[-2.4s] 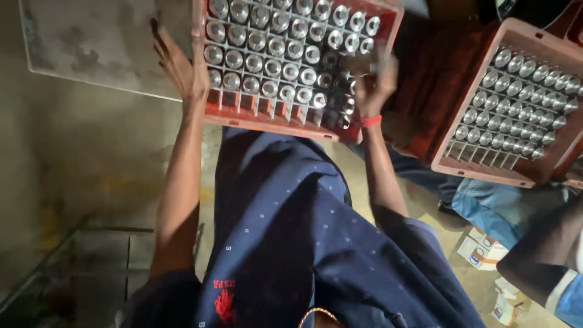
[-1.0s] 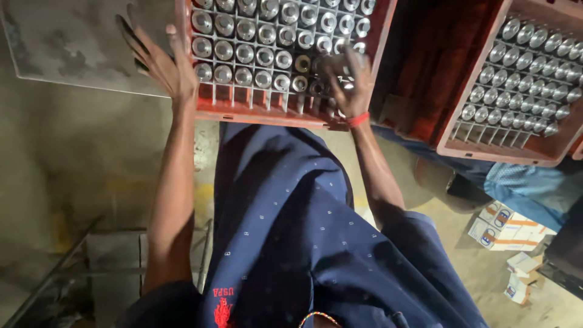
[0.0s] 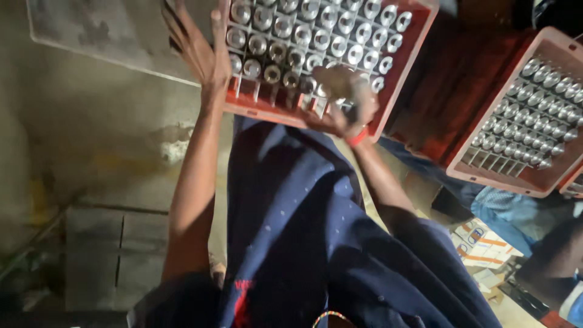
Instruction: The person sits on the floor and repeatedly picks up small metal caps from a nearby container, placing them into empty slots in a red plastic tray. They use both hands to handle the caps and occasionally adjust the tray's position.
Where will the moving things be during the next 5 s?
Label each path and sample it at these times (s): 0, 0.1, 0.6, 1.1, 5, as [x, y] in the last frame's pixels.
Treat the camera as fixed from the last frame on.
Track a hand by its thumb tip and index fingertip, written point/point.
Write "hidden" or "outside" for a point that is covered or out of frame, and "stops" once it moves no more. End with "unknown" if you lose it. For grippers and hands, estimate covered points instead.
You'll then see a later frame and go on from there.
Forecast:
yellowish sponge: [333, 82] [317, 91] [360, 54] [390, 24] [295, 45]
left hand: [218, 14]/outside [217, 16]/outside [229, 24]/[184, 6] [230, 28]/[184, 8] [221, 58]/[207, 57]
right hand: [333, 88]/[351, 68] [321, 101]/[326, 83] [364, 59]/[394, 35] [374, 32]/[412, 6] [312, 62]/[314, 39]

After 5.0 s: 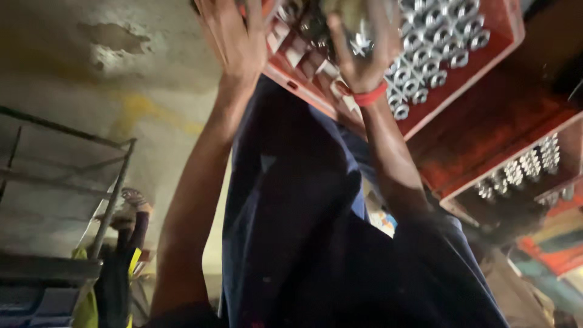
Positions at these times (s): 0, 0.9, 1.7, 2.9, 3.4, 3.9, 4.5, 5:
yellowish sponge: [351, 14] hidden hidden hidden [429, 49] [529, 74] hidden hidden
red plastic tray: [392, 36] [392, 36] [392, 36] [392, 36] [392, 36] [392, 36] [392, 36] [394, 19]
right hand: [358, 43]/[379, 21] outside unknown

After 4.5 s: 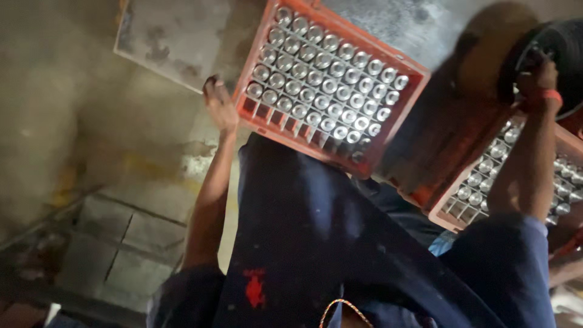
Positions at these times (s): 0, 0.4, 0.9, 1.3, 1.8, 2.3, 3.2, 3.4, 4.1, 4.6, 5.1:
steel cylinder: hidden hidden hidden hidden [275, 104] [296, 116] [269, 102] stops
steel cylinder: hidden hidden hidden [276, 83] [276, 83] [276, 83] [279, 88] [280, 87] [287, 99] [285, 94] [278, 85]
left hand: [218, 78]/[215, 71] [233, 80]/[224, 72] [252, 77]/[242, 58] [270, 108]/[273, 101] [260, 104]/[262, 96] [264, 100]/[263, 91] [264, 88]/[269, 59] [264, 81]/[268, 63] [264, 92]/[268, 75] [266, 101]/[268, 90] [272, 70]/[273, 53]
right hand: [519, 61]/[518, 41] [440, 60]/[448, 40] [260, 114]/[264, 95] [279, 123]/[282, 106] [275, 120]/[274, 106] [283, 117]/[295, 107] [283, 99]/[285, 84] [280, 94]/[281, 82] [284, 112]/[298, 97] [282, 115]/[290, 93] [292, 82]/[294, 71]

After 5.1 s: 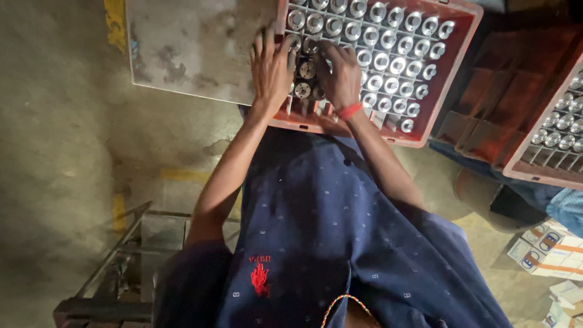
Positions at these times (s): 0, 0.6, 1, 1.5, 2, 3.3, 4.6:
steel cylinder: [312, 46] [339, 44] [317, 52] [310, 46] stops
steel cylinder: [314, 24] [314, 24] [314, 24] [316, 19] [365, 24] hidden hidden
steel cylinder: hidden outside outside outside hidden [300, 13] outside
steel cylinder: hidden outside outside outside outside [351, 11] outside
steel cylinder: hidden hidden [338, 1] [338, 1] [338, 1] hidden [328, 25]
steel cylinder: hidden hidden [357, 6] [357, 6] hidden hidden [381, 32]
left hand: [294, 51]/[291, 32] [292, 37]/[287, 29] [295, 61]/[301, 35] [299, 15]/outside outside outside outside
right hand: [319, 59]/[319, 46] [353, 37]/[350, 28] [314, 63]/[325, 42] [308, 17]/[310, 8] [371, 7]/outside outside [383, 6]/outside

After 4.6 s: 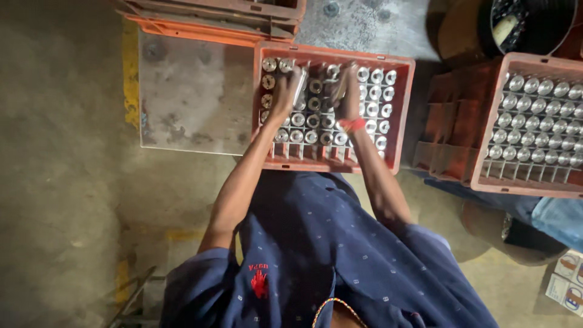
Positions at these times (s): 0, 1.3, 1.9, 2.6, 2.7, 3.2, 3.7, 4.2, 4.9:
steel cylinder: [299, 86] [302, 68] stops
steel cylinder: [342, 86] [317, 70] stops
steel cylinder: hidden [313, 121] [313, 121] [313, 121] [314, 122] [346, 117] [314, 123] stops
steel cylinder: [312, 138] [312, 138] [312, 138] [312, 138] [312, 138] [312, 138] [312, 138] [328, 141] [315, 138]
left hand: [302, 62]/[296, 53] [301, 102]/[301, 81] [307, 104]/[297, 93] [298, 118]/[301, 106] [299, 124]/[295, 113] [294, 108]/[291, 101] [301, 135]/[300, 126] [296, 136]/[290, 127] [302, 136]/[303, 128]
right hand: [338, 67]/[342, 58] [313, 99]/[325, 78] [324, 107]/[321, 95] [321, 117]/[321, 106] [315, 122]/[316, 114] [352, 109]/[350, 102] [320, 149]/[321, 125] [335, 135]/[336, 132] [325, 148]/[325, 131]

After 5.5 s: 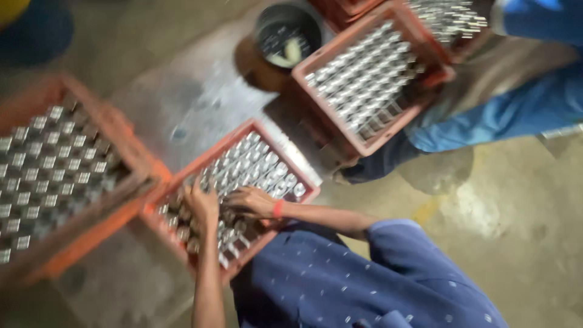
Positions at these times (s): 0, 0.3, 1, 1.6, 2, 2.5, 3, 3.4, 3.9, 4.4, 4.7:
steel cylinder: hidden hidden [193, 176] [205, 175] [209, 171] [213, 166] stops
steel cylinder: hidden hidden [227, 155] [219, 167] [221, 163] [223, 158] stops
steel cylinder: hidden hidden hidden hidden [214, 185] [219, 185] [224, 177] stops
steel cylinder: hidden hidden hidden hidden [231, 171] [248, 155] [237, 165] stops
steel cylinder: [251, 193] [251, 193] [251, 193] [251, 193] [251, 193] [251, 193] [251, 193] [251, 193] [252, 191] [254, 189] [266, 179]
left hand: [212, 179]/[202, 175] [212, 166]/[195, 166] [183, 174]/[175, 170] [214, 179]/[206, 165] [223, 181]/[209, 179] [216, 174]/[214, 175] [236, 187]/[228, 181] [239, 183]/[230, 182] [245, 197]/[237, 186] [252, 195]/[239, 193] [234, 197]/[234, 199]
right hand: [235, 213]/[220, 204] [213, 164]/[204, 150] [216, 158]/[215, 147] [223, 172]/[209, 159] [232, 182]/[219, 166] [245, 146]/[242, 140] [252, 178]/[244, 166] [247, 177]/[246, 168] [255, 190]/[253, 174] [258, 192]/[255, 185] [269, 170]/[267, 162]

